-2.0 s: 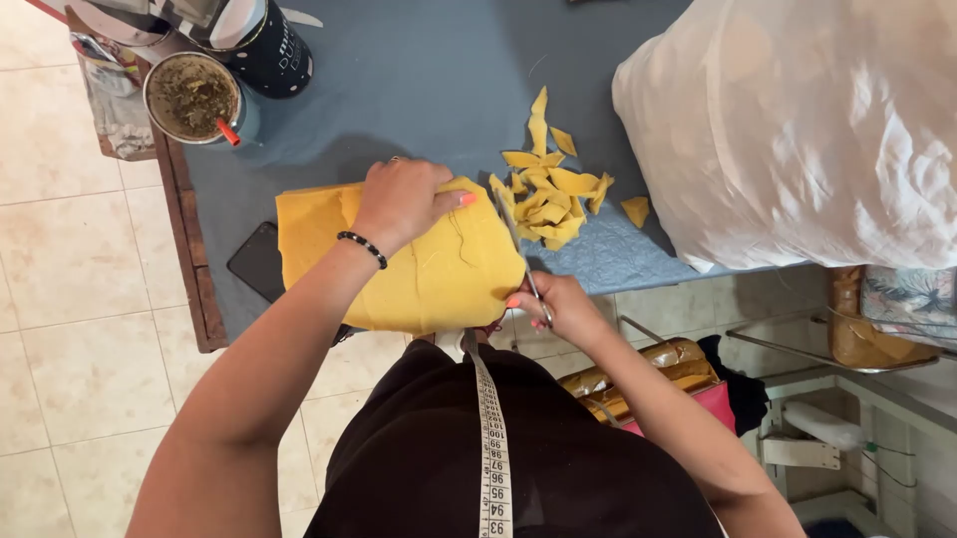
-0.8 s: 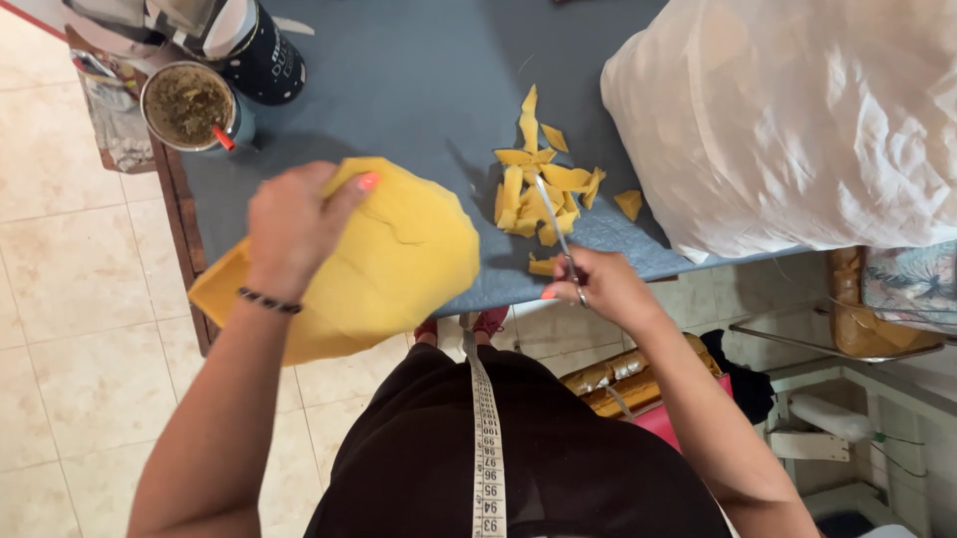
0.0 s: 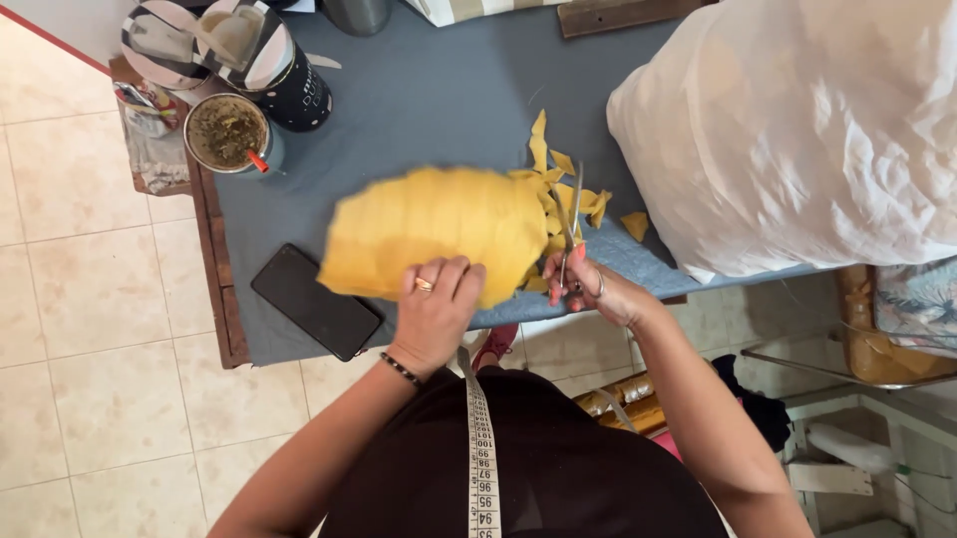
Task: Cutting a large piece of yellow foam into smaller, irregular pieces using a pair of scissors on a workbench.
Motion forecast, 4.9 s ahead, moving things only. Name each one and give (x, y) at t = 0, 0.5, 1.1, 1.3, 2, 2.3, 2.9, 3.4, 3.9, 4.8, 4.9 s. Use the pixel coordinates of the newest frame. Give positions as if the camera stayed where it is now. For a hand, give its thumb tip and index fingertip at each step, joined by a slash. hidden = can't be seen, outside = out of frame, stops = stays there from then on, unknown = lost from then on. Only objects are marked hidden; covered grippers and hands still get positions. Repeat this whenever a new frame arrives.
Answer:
large yellow foam piece: (434, 235) (441, 229) (428, 235) (435, 259) (430, 262) (431, 268) (409, 270) (431, 275) stops
metal scissors: (570, 239) (590, 242) (572, 281) (550, 291) (540, 270) (534, 270) (544, 275) (539, 271) (541, 284) stops
left hand: (478, 282)/(478, 267) (386, 260)/(326, 222) (383, 268)/(358, 226) (379, 295)/(369, 262) (377, 294)/(362, 262) (380, 299)/(365, 266) (354, 293)/(343, 254) (382, 283)/(373, 251) (381, 290)/(378, 263) (500, 252)/(485, 219) (504, 265)/(493, 229)
right hand: (577, 244)/(547, 277) (555, 279)/(565, 263) (547, 320)/(550, 305) (516, 312)/(529, 298) (523, 306)/(539, 301) (511, 303)/(534, 308) (528, 321)/(546, 301) (523, 306)/(546, 307) (528, 332)/(540, 313) (532, 337)/(558, 317) (529, 336)/(556, 311)

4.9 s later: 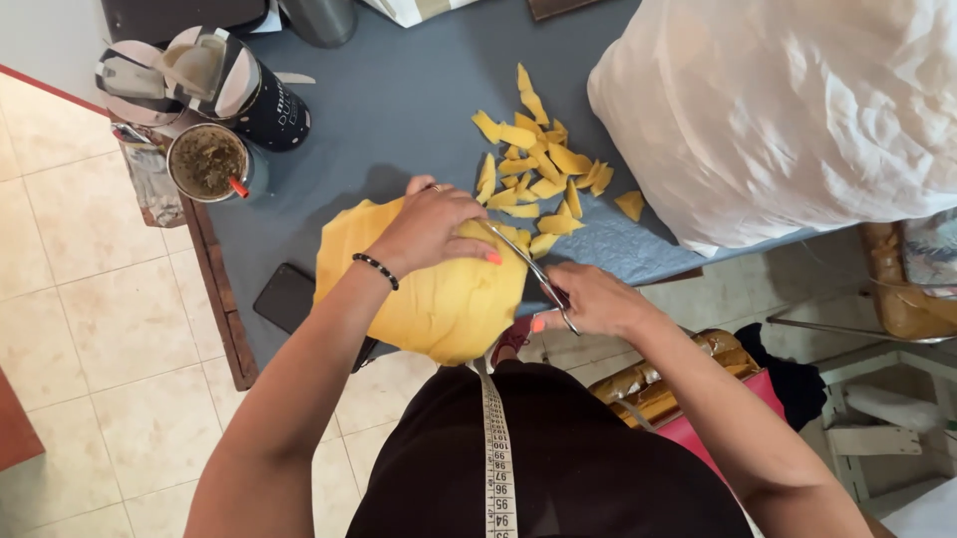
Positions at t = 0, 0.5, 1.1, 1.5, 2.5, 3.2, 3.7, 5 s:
large yellow foam piece: (423, 284) (418, 276) (417, 270) (418, 270) (420, 276) (427, 273) (416, 269) (439, 264)
metal scissors: (535, 272) (532, 255) (525, 266) (523, 261) (520, 255) (529, 265) (541, 256) (533, 271)
left hand: (497, 260)/(483, 225) (496, 237)/(474, 219) (483, 240)/(468, 211) (487, 231)/(471, 210) (498, 256)/(470, 215) (488, 231)/(467, 198) (480, 215)/(456, 192) (467, 200)/(463, 182)
right hand: (531, 328)/(558, 300) (529, 296)/(550, 293) (518, 310)/(535, 298) (517, 303)/(539, 301) (518, 301)/(547, 291) (512, 308)/(535, 288) (531, 297)/(550, 285) (507, 303)/(528, 292)

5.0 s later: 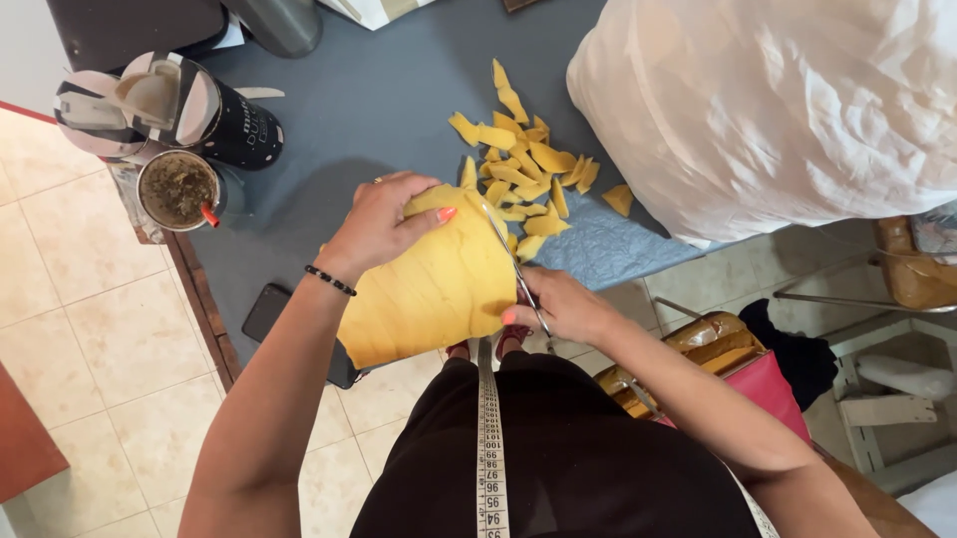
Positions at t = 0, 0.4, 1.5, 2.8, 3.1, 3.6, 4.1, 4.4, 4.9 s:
large yellow foam piece: (422, 279) (419, 273) (416, 268) (357, 269) (358, 278) (352, 269) (375, 279) (372, 273) (377, 269)
metal scissors: (520, 279) (519, 261) (531, 257) (525, 286) (508, 299) (515, 287) (514, 287) (519, 275) (511, 288)
left hand: (446, 213)/(443, 193) (436, 204)/(431, 184) (440, 206)/(434, 185) (366, 322)/(349, 292) (372, 326)/(360, 294) (354, 304)/(343, 280) (377, 318)/(370, 291) (374, 314)/(368, 287) (381, 306)/(375, 279)
right hand: (494, 315)/(517, 300) (510, 302)/(531, 301) (525, 296)/(536, 289) (513, 341)/(515, 316) (492, 347)/(515, 335) (506, 335)/(526, 333) (501, 340)/(523, 317) (512, 320)/(531, 317) (499, 333)/(521, 329)

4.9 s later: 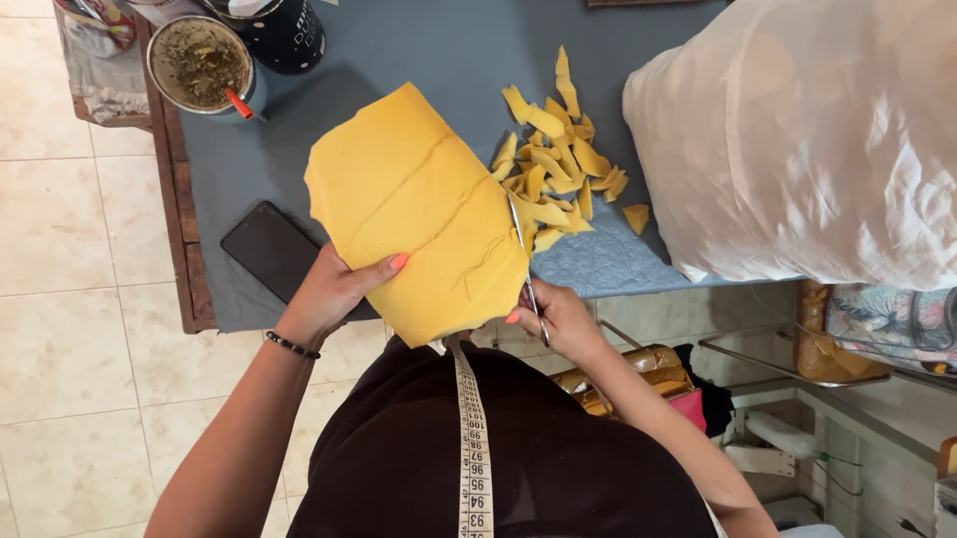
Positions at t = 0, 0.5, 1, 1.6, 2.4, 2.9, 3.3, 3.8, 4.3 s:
large yellow foam piece: (416, 215) (410, 208) (431, 228) (397, 266) (408, 269) (397, 269) (405, 275) (389, 271) (411, 271)
left hand: (412, 255)/(407, 226) (395, 244)/(382, 207) (422, 262)/(407, 225) (370, 219)/(369, 196) (418, 201)/(390, 195) (403, 202)/(381, 199) (420, 213)/(397, 211) (402, 209)/(378, 207) (419, 214)/(394, 216)
right hand: (506, 313)/(525, 314) (527, 316)/(537, 307) (507, 313)/(525, 311) (515, 316)/(523, 289) (509, 307)/(523, 311) (519, 311)/(530, 311) (496, 312)/(520, 303) (526, 312)/(527, 312) (499, 310)/(508, 318)

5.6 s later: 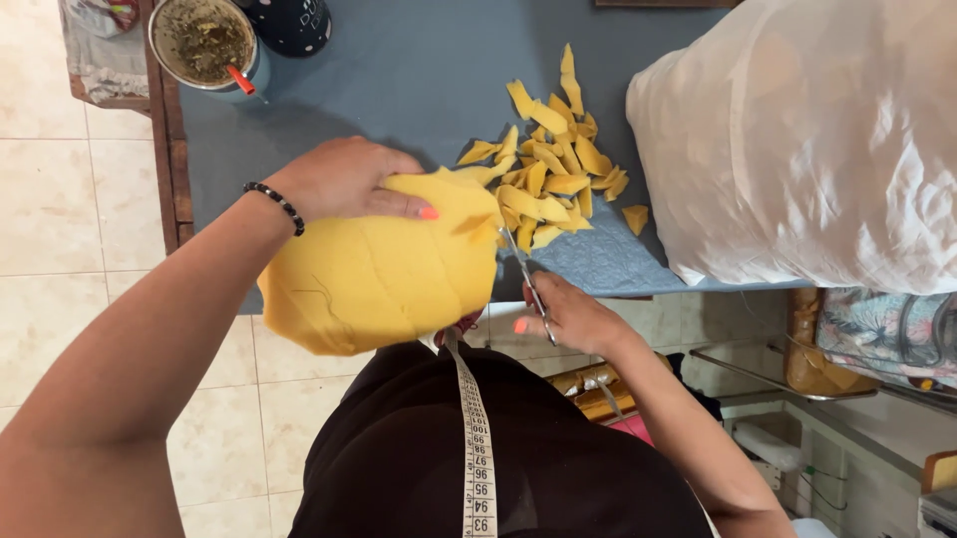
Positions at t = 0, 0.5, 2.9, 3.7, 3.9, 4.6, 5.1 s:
large yellow foam piece: (383, 265) (397, 259) (360, 57) stops
metal scissors: (528, 281) (523, 262) (563, 237) (556, 277) (547, 252) (611, 268) (602, 269)
left hand: (428, 212)/(418, 197) (450, 211)/(443, 194) (572, 172)/(577, 125) (536, 239)/(531, 235) (524, 230)/(521, 231) (588, 154)/(584, 151) (573, 149)/(572, 155)
right hand: (511, 327)/(528, 303) (508, 302)/(532, 297) (577, 281)/(598, 222) (551, 327)/(556, 309) (537, 298)/(552, 290) (602, 295)/(577, 299) (589, 288)/(571, 302)

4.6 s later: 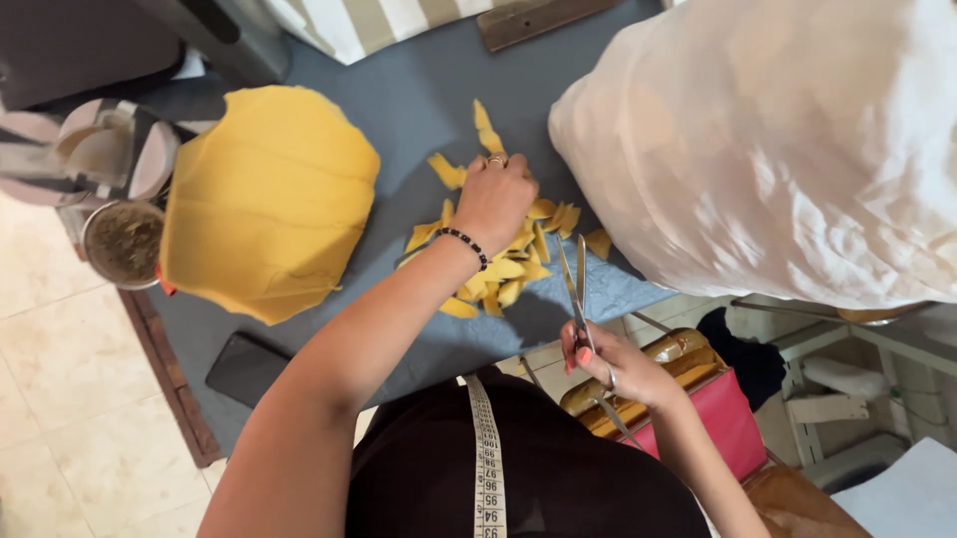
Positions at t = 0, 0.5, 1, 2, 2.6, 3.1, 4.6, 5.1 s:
metal scissors: (579, 314) (573, 313) (576, 316) (533, 288) (576, 294) (568, 299) (546, 303) (542, 336)
left hand: (530, 197)/(525, 195) (511, 200)/(512, 207) (537, 200)/(524, 211) (475, 256)/(470, 256) (451, 185)/(462, 169) (498, 240)/(510, 219) (479, 256)/(467, 222) (443, 314)/(449, 302)
right hand: (572, 352)/(557, 349) (562, 341)/(554, 351) (562, 343)/(559, 353) (540, 342)/(543, 347) (568, 328)/(554, 335) (555, 334)/(552, 340) (552, 342)/(541, 349) (540, 386)/(539, 368)

